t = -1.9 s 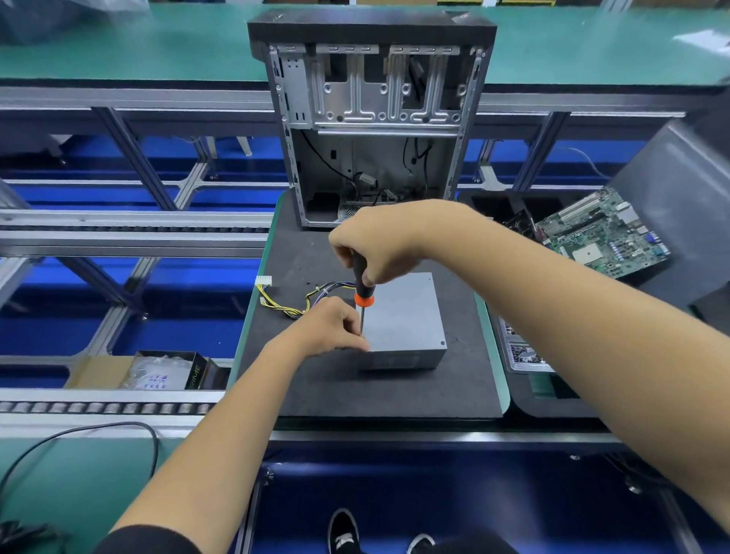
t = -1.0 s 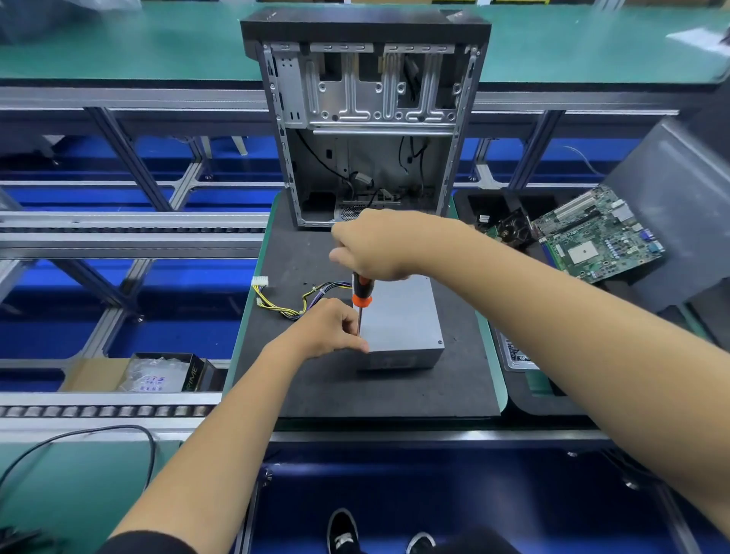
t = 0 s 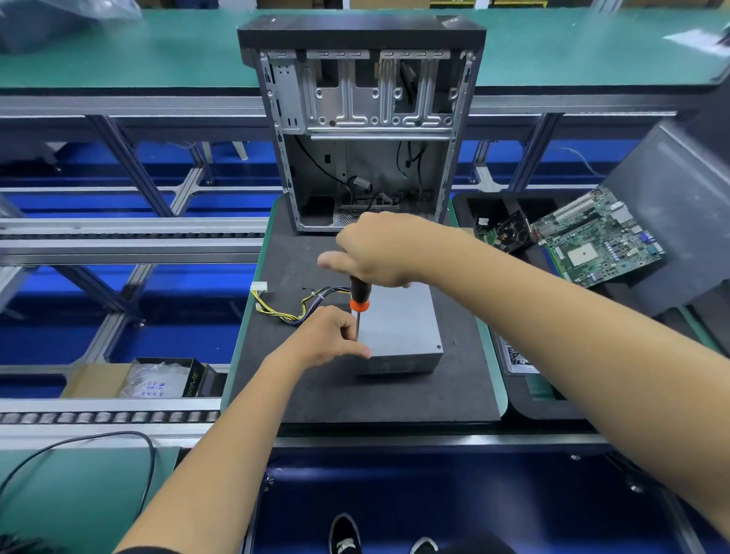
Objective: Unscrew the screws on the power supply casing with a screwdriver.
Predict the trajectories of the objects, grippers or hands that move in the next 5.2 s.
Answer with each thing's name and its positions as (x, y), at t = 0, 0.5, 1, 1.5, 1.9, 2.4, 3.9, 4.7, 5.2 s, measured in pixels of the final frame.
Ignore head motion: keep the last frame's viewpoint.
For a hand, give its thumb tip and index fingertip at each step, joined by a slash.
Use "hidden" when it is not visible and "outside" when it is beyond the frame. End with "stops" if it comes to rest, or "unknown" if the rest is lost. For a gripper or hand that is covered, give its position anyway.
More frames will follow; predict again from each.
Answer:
left hand: (371, 353)/(341, 346) (370, 354)/(342, 347) (372, 353)/(343, 347) (371, 354)/(340, 348) (372, 355)/(345, 346) (353, 352)/(348, 349) (353, 350)/(348, 347) (356, 348)/(353, 352) (361, 349)/(352, 351)
right hand: (320, 259)/(364, 261) (328, 254)/(352, 254) (361, 274)/(341, 272) (345, 280)/(337, 273) (331, 264)/(349, 257) (343, 284)/(348, 270) (357, 280)/(344, 270) (331, 259)/(363, 264) (330, 270)/(366, 266)

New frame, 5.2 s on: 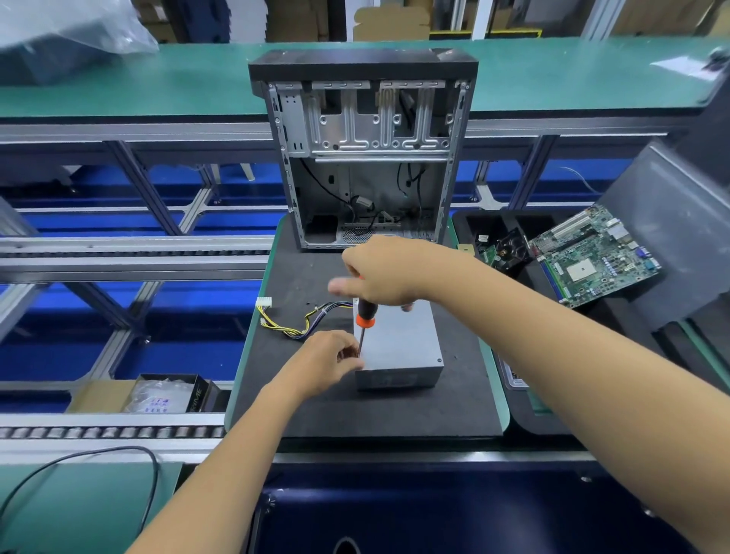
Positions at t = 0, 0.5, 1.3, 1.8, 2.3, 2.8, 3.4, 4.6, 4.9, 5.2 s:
orange and black screwdriver: (365, 319) (363, 321) (364, 317) (367, 317) (374, 317) (376, 315) (379, 315) (360, 276) (388, 288) (435, 313)
left hand: (363, 362)/(354, 364) (360, 358)/(356, 361) (362, 355)/(346, 362) (345, 354)/(353, 356) (355, 350)/(352, 354) (346, 356)/(353, 351) (350, 341)/(344, 358) (305, 279)/(314, 282) (373, 318)/(387, 317) (422, 350)/(424, 351)
right hand: (332, 284)/(367, 280) (337, 299)/(356, 288) (358, 286)/(361, 286) (361, 287)/(363, 285) (367, 290)/(372, 287) (370, 286)/(376, 283) (378, 293)/(382, 285) (359, 272)/(373, 260) (385, 270)/(398, 262) (424, 289)/(445, 274)

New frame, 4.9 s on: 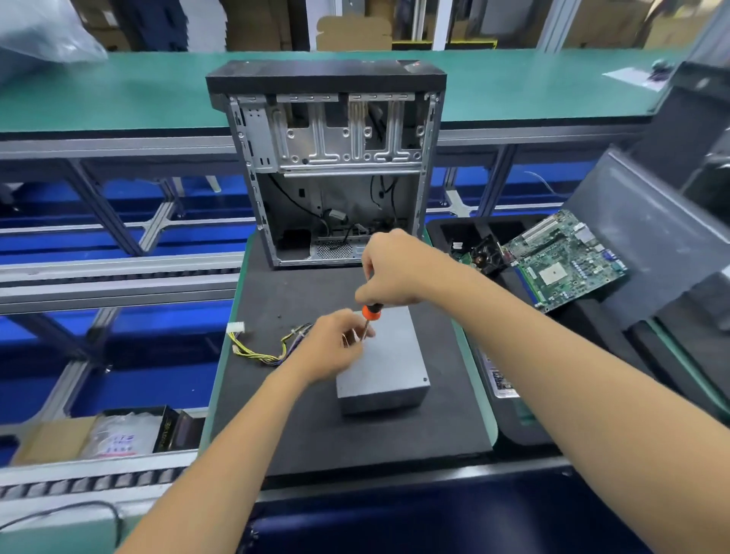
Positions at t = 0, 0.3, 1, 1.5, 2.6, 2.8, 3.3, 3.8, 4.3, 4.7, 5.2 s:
orange and black screwdriver: (371, 312) (422, 338) (450, 341) (447, 342) (441, 343) (450, 340) stops
left hand: (356, 341)/(370, 339) (408, 371)/(410, 372) (432, 369)/(427, 375) (434, 373)/(429, 379) (435, 373)/(425, 378) (437, 374)/(428, 379) (438, 378)/(427, 382) (437, 377)/(422, 381) stops
right hand: (367, 293)/(380, 284) (409, 313)/(431, 297) (433, 315)/(458, 298) (430, 311)/(453, 311) (421, 315)/(444, 311) (424, 305)/(465, 308) (464, 320)/(443, 311) (431, 308)/(461, 317) (426, 294)/(448, 303) (424, 310)/(442, 308) (423, 305)/(454, 309)

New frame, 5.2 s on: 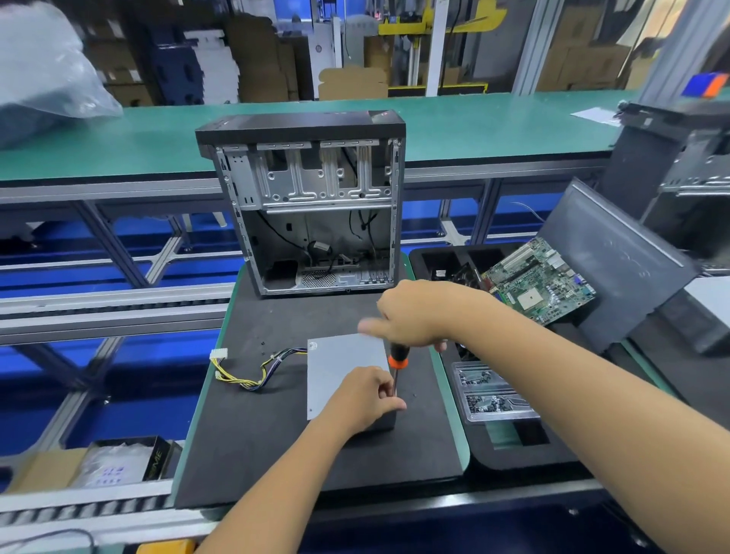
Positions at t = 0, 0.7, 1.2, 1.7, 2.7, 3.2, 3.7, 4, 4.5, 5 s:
right hand: (373, 327)/(402, 330) (387, 330)/(390, 322) (393, 339)/(387, 329) (363, 319)/(402, 331) (387, 319)/(409, 328) (394, 329)/(408, 325) (390, 338)/(386, 325) (357, 328)/(400, 329) (389, 322)/(396, 326) (395, 336)/(396, 326)

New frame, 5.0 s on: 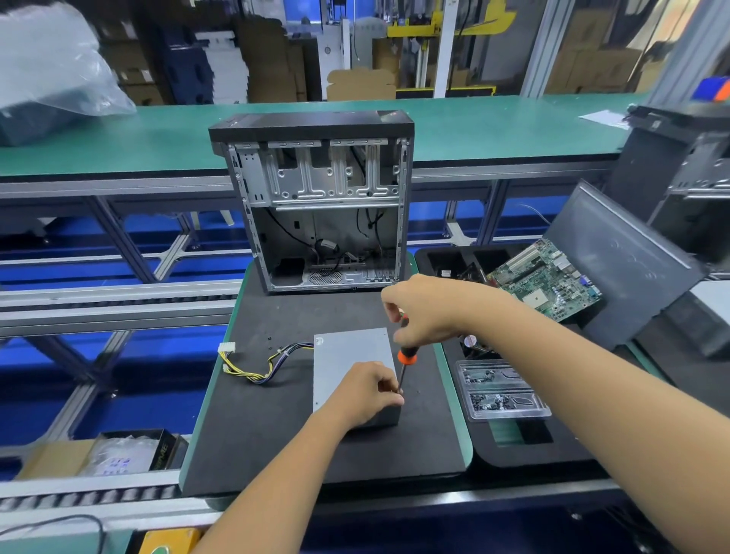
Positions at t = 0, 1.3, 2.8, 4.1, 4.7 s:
orange and black screwdriver: (407, 355) (406, 354) (414, 357) (322, 320) (320, 320)
left hand: (402, 399)/(395, 398) (401, 398)/(393, 398) (403, 395)/(394, 394) (257, 329)/(265, 333) (266, 322)/(268, 325)
right hand: (401, 330)/(403, 320) (393, 312)/(402, 319) (411, 338)/(422, 333) (334, 335)/(336, 329) (328, 334)/(332, 329)

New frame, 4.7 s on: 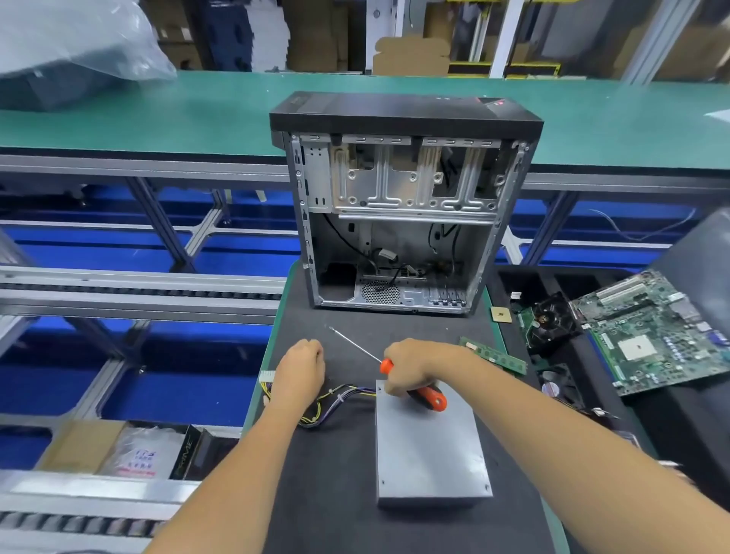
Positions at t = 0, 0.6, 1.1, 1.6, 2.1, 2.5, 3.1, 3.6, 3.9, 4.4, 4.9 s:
orange and black screwdriver: (388, 367) (444, 383) (475, 455) (474, 456) (492, 424) (486, 428) (455, 393) (492, 414) (498, 420) (497, 443) (495, 435)
left hand: (317, 352)/(319, 354) (384, 387)/(385, 381) (437, 525)/(388, 422) (416, 496)/(383, 420) (391, 437)/(388, 409) (387, 467)/(388, 421) (404, 503)/(389, 453) (370, 450)/(373, 428) (396, 451)/(383, 425) (400, 528)/(389, 434) (390, 463)/(395, 444)
right hand: (398, 388)/(401, 379) (460, 407)/(463, 403) (472, 487)/(478, 440) (478, 502)/(451, 426) (471, 449)/(502, 440) (470, 469)/(485, 435) (440, 409)/(448, 388) (478, 441)/(502, 440) (472, 440)/(500, 441) (483, 489)/(497, 460) (472, 476)/(488, 451)

